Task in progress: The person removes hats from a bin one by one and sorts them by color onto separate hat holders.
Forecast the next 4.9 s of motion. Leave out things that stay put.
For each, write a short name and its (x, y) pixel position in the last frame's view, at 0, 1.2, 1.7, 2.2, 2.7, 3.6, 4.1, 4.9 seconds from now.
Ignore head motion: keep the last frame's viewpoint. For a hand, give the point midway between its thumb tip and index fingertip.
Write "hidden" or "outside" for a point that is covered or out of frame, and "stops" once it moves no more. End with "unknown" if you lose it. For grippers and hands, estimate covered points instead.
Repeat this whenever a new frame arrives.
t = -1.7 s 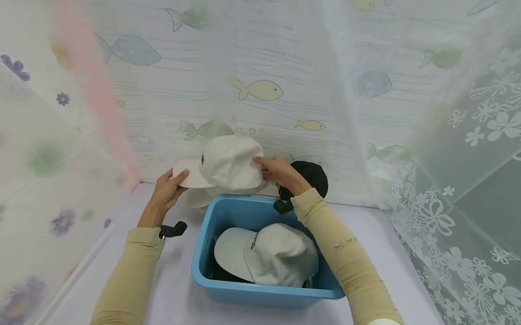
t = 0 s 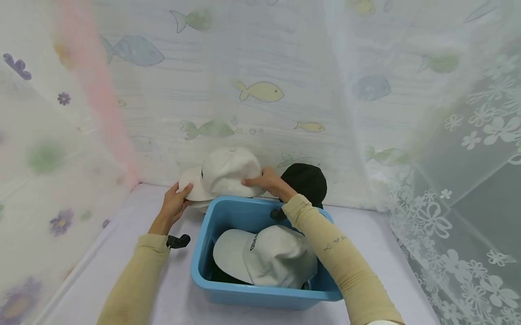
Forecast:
white baseball cap: (225, 174) (227, 179) (237, 187) stops
left hand: (188, 181) (186, 192) (177, 189) (196, 163) (250, 184) (299, 231) (298, 246) (294, 238)
right hand: (246, 180) (248, 185) (257, 181) (275, 207) (300, 239) (313, 264) unknown

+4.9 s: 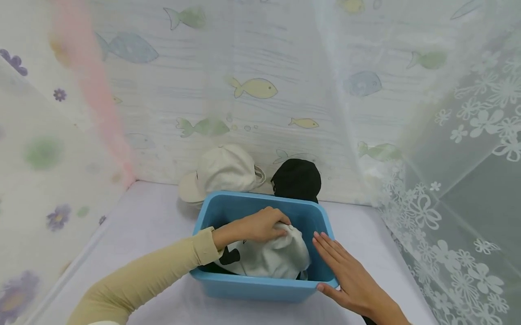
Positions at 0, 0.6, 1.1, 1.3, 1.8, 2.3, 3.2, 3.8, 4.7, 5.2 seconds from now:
white baseball cap with dark lettering: (272, 255) (272, 249) (272, 244) (272, 242) (270, 227) (269, 204) (238, 142) (224, 148) (231, 164) (230, 166)
left hand: (288, 230) (285, 220) (283, 215) (281, 211) (275, 190) (266, 163) (225, 101) (213, 114) (225, 142) (223, 144)

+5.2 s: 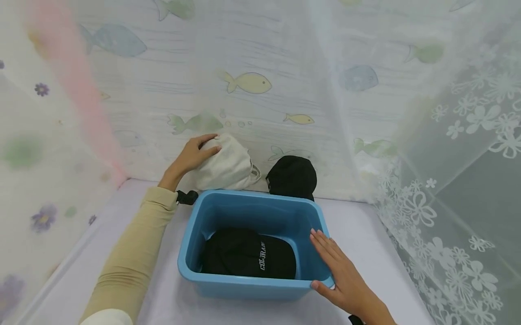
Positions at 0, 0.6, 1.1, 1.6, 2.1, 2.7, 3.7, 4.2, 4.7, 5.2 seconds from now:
left hand: (216, 141) (201, 137) (172, 151) (164, 178) (165, 183) (163, 189) (173, 175) (173, 171) stops
right hand: (306, 257) (306, 256) (307, 247) (268, 190) (247, 153) (242, 156) (239, 154) (238, 154) (237, 163) (236, 162)

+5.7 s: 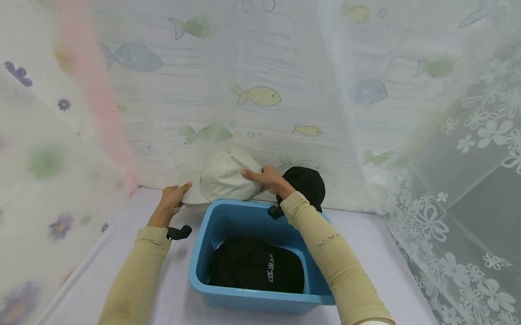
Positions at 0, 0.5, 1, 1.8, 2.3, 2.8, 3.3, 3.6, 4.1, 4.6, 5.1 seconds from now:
left hand: (187, 184) (188, 188) (190, 188) (188, 194) (182, 190) (208, 217) (213, 238) stops
right hand: (244, 175) (243, 178) (243, 180) (244, 183) (248, 186) (246, 240) (239, 261) (232, 259) (232, 261) (235, 267) (238, 264)

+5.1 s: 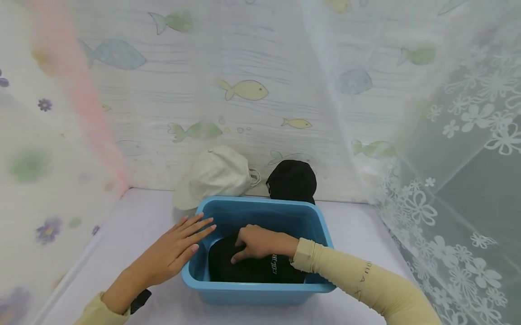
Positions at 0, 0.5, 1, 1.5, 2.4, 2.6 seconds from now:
black baseball cap with white lettering: (252, 265) (253, 262) (255, 260) (258, 256) (269, 243) (273, 236)
right hand: (232, 260) (236, 252) (242, 249) (248, 241) (275, 216) (279, 209)

